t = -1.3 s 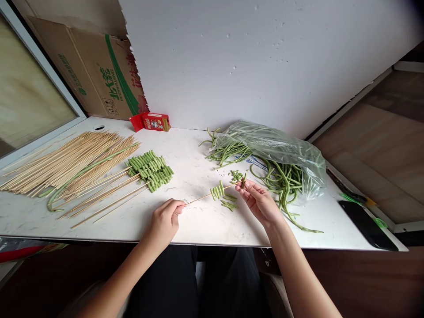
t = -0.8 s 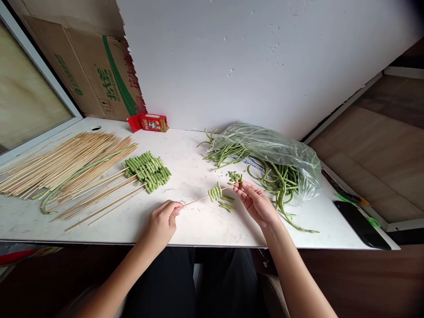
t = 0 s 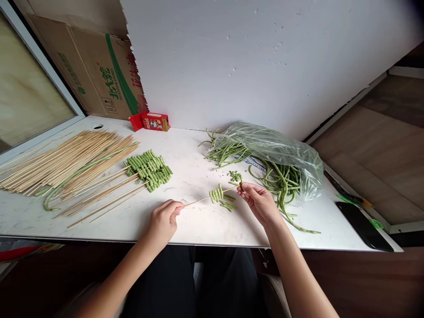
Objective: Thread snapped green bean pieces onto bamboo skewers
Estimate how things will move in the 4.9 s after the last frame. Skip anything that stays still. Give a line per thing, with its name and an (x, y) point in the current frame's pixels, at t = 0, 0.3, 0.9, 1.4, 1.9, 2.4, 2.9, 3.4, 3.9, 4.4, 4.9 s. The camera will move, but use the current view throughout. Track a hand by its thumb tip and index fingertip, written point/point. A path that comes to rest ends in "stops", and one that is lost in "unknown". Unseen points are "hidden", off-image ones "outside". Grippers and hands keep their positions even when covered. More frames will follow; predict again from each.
green bean piece: (240, 185) (240, 187) (236, 189) (223, 193) (220, 185) (221, 185) (223, 189) stops
green bean piece: hidden hidden hidden hidden (229, 197) (231, 196) (243, 181) (241, 183) stops
left hand: (169, 213)/(183, 210) (168, 214)/(183, 210) (168, 213)/(183, 211) (170, 213)/(183, 211) (174, 205)/(182, 206) (175, 204)/(183, 206) (176, 206)/(184, 207) (175, 206)/(184, 208) (173, 208)/(183, 209) (170, 211)/(183, 210) (173, 208)/(183, 209)
right hand: (244, 184)/(240, 186) (242, 185)/(240, 188) (238, 186)/(236, 189) (228, 193)/(227, 197) (235, 191)/(233, 189) (231, 196)/(232, 193) (247, 181)/(241, 184) (245, 183)/(239, 186) stops

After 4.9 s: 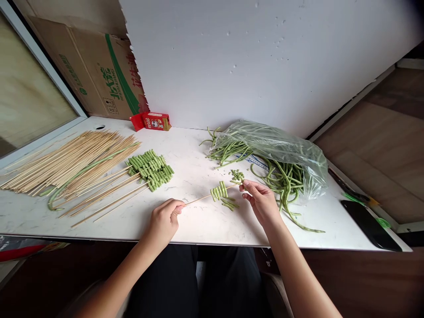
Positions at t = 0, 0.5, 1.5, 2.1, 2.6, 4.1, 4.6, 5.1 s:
green bean piece: (242, 183) (239, 184) (236, 186) (227, 190) stops
right hand: (245, 182)/(241, 185) (242, 182)/(239, 184) (240, 184)/(235, 184) (230, 189)/(228, 191) (237, 185)/(231, 187) (249, 182)/(243, 183) stops

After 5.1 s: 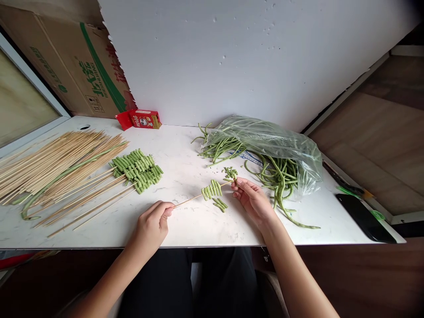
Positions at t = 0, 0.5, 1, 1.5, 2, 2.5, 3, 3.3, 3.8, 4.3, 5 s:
green bean piece: (215, 188) (217, 189) (217, 191) (217, 190) (216, 190) (216, 192) (211, 180) (212, 182) (213, 183) (217, 188) (216, 189)
green bean piece: (219, 187) (220, 188) (220, 190) (220, 190) (219, 189) (219, 191) (215, 179) (216, 181) (217, 182) (220, 187) (220, 188)
green bean piece: (235, 180) (237, 182) (235, 183) (234, 183) (232, 183) (224, 187) (218, 178) (219, 180) (219, 181) (224, 186) (223, 188)
green bean piece: hidden hidden hidden hidden hidden hidden (222, 204) (222, 205) (232, 190) (241, 179) (237, 179)
right hand: (239, 180)/(235, 182) (238, 181)/(236, 183) (237, 183)/(236, 185) (237, 182)/(235, 184) (234, 181)/(231, 184) (225, 186)/(223, 190) (226, 194)/(226, 194) (224, 211)/(224, 206) (233, 194)/(228, 190) (244, 182)/(238, 180) (240, 183)/(235, 182)

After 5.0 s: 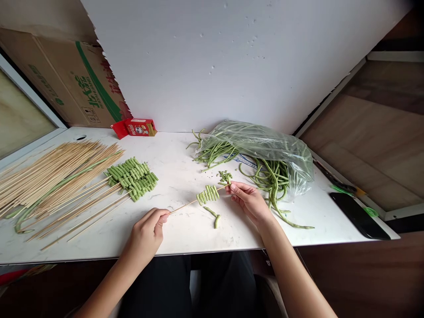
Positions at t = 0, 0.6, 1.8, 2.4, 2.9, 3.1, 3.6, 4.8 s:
green bean piece: (229, 183) (229, 186) (230, 186) (229, 188) (218, 192) (218, 190) stops
green bean piece: (217, 221) (217, 221) (217, 221) (217, 221) (217, 221) (217, 221) (216, 221) (229, 187)
right hand: (232, 186)/(228, 185) (231, 187)/(230, 187) (232, 185)/(230, 188) (230, 189)/(229, 190) (219, 194)/(221, 198) (219, 194)/(219, 193) (218, 222)/(214, 222) (231, 185)/(225, 187)

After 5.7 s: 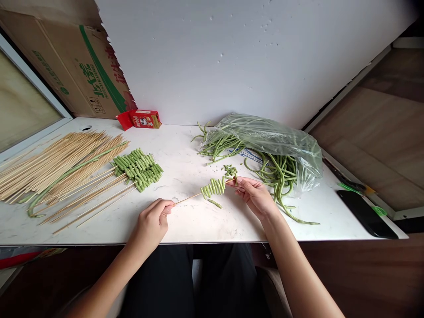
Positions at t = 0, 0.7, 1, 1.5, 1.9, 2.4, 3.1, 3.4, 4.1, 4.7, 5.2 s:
green bean piece: (214, 186) (214, 187) (214, 188) (214, 189) (213, 189) (209, 180) (209, 179) (211, 182) (213, 185) stops
green bean piece: (217, 185) (217, 186) (217, 187) (217, 188) (216, 188) (212, 179) (212, 178) (214, 181) (217, 184) stops
green bean piece: (220, 185) (220, 186) (220, 186) (220, 187) (219, 187) (215, 177) (215, 177) (217, 180) stops
green bean piece: (223, 182) (223, 184) (223, 184) (223, 185) (221, 186) (219, 175) (218, 174) (221, 178) (223, 181) stops
green bean piece: (235, 179) (233, 180) (232, 181) (231, 182) (224, 185) (222, 175) (222, 174) (224, 179) stops
green bean piece: (215, 202) (215, 202) (215, 202) (215, 202) (215, 202) (215, 202) (229, 179) (240, 175) (235, 178) stops
right hand: (238, 179)/(233, 180) (236, 180)/(232, 181) (235, 180)/(231, 181) (234, 181)/(230, 183) (230, 183)/(228, 185) (221, 191)/(220, 184) (230, 183)/(230, 181) (239, 179)/(235, 179) stops

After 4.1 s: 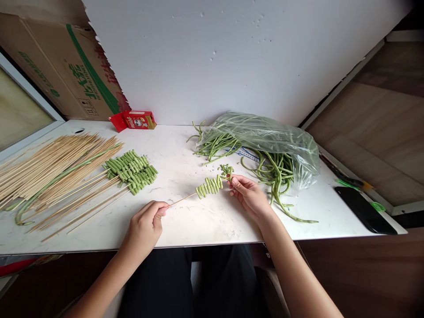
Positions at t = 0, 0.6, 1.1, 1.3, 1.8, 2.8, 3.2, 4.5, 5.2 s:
bamboo skewer with green bean pieces: (194, 193) (194, 194) (194, 194) (194, 193) (194, 194) (195, 197) (195, 197) (174, 185) (161, 185)
green bean piece: (209, 185) (209, 185) (209, 185) (208, 186) (208, 186) (209, 189) (210, 189) (188, 178) (174, 178)
green bean piece: (212, 185) (212, 185) (211, 184) (212, 185) (212, 185) (213, 188) (213, 188) (191, 177) (177, 176)
green bean piece: (215, 184) (214, 184) (214, 184) (214, 184) (214, 184) (216, 187) (216, 187) (195, 175) (179, 175)
green bean piece: (218, 181) (218, 182) (217, 182) (218, 181) (218, 182) (219, 185) (219, 185) (198, 173) (181, 172)
green bean piece: (221, 182) (220, 182) (220, 182) (220, 181) (220, 182) (222, 185) (222, 185) (200, 173) (184, 173)
green bean piece: (230, 178) (230, 176) (230, 176) (229, 176) (229, 176) (230, 179) (228, 179) (202, 172) (186, 172)
left hand: (160, 208)/(168, 209) (160, 207)/(169, 209) (160, 208)/(168, 208) (160, 208)/(168, 208) (160, 208)/(169, 208) (154, 214)/(169, 210) (153, 215)/(169, 210) (136, 206)/(149, 202) (130, 198)/(137, 197)
right hand: (231, 180)/(228, 178) (231, 179)/(228, 177) (231, 179)/(228, 177) (232, 177)/(228, 179) (232, 178)/(230, 180) (232, 180)/(231, 182) (229, 182)/(229, 183) (255, 169)/(252, 170) (274, 166)/(275, 164)

